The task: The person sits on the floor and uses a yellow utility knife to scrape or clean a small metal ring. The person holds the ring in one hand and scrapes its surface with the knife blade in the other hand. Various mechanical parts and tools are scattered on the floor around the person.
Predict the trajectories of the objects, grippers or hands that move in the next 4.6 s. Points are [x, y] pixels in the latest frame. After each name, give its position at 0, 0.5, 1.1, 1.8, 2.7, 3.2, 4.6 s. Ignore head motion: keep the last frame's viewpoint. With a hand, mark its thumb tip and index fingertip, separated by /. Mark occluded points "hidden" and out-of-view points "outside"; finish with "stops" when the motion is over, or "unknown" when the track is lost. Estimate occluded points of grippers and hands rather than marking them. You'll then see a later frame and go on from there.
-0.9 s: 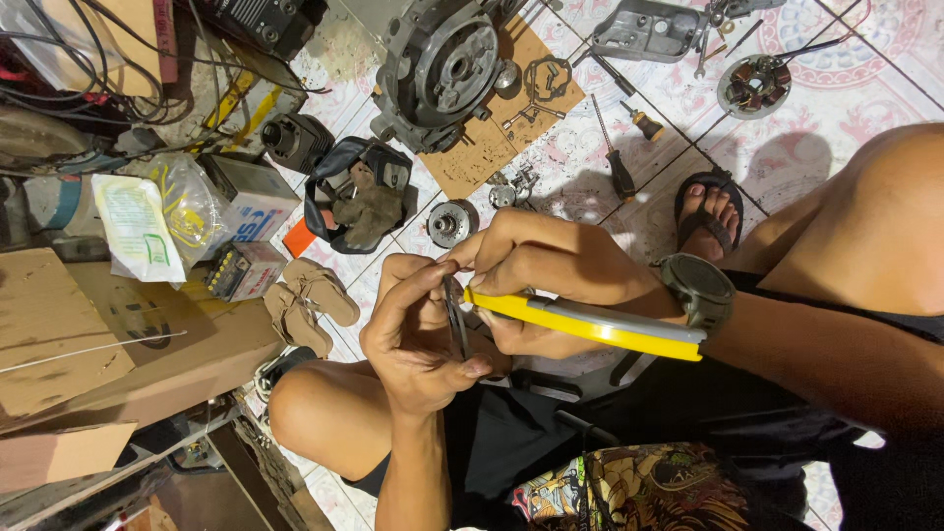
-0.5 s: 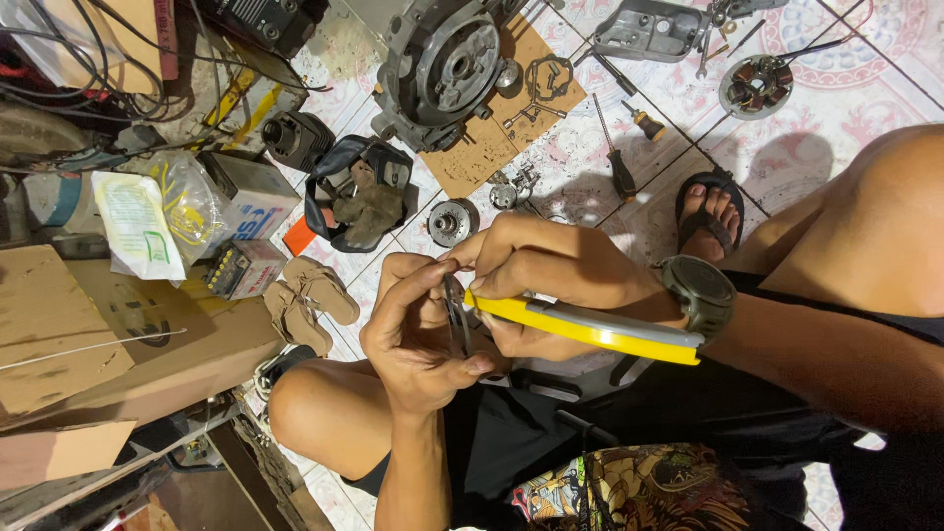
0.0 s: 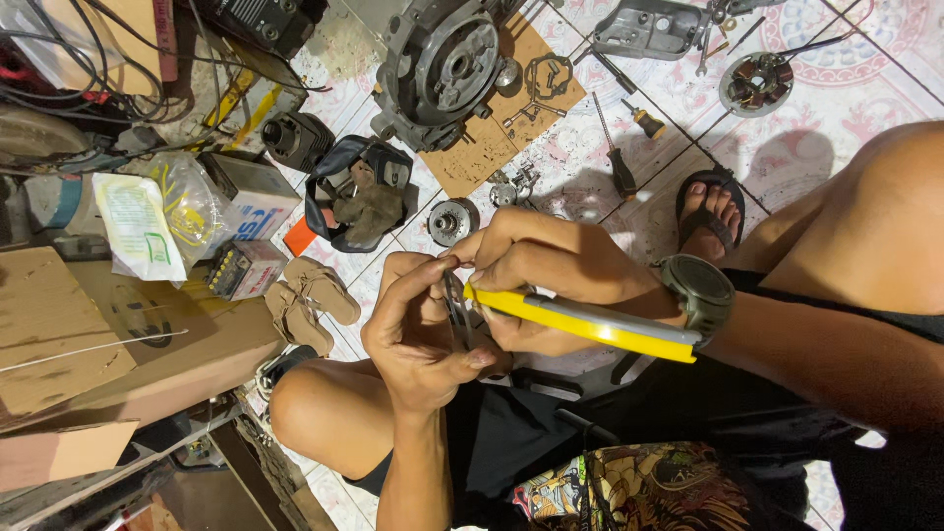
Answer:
yellow utility knife: [581, 320] [562, 295] [565, 306] [573, 316] [576, 316] [577, 313] [579, 298]
small dark metal ring: [457, 311] [454, 291] [458, 292] stops
left hand: [486, 358]/[441, 266] [489, 321]/[429, 255] [487, 323]/[402, 265] [490, 324]/[404, 267] [494, 326]/[409, 269] [491, 322]/[407, 271] [493, 339]/[431, 240]
right hand: [487, 306]/[482, 282] [464, 293]/[483, 273] [470, 336]/[482, 283] [478, 341]/[483, 286] [485, 331]/[487, 281] [481, 320]/[488, 278] [491, 284]/[488, 272]

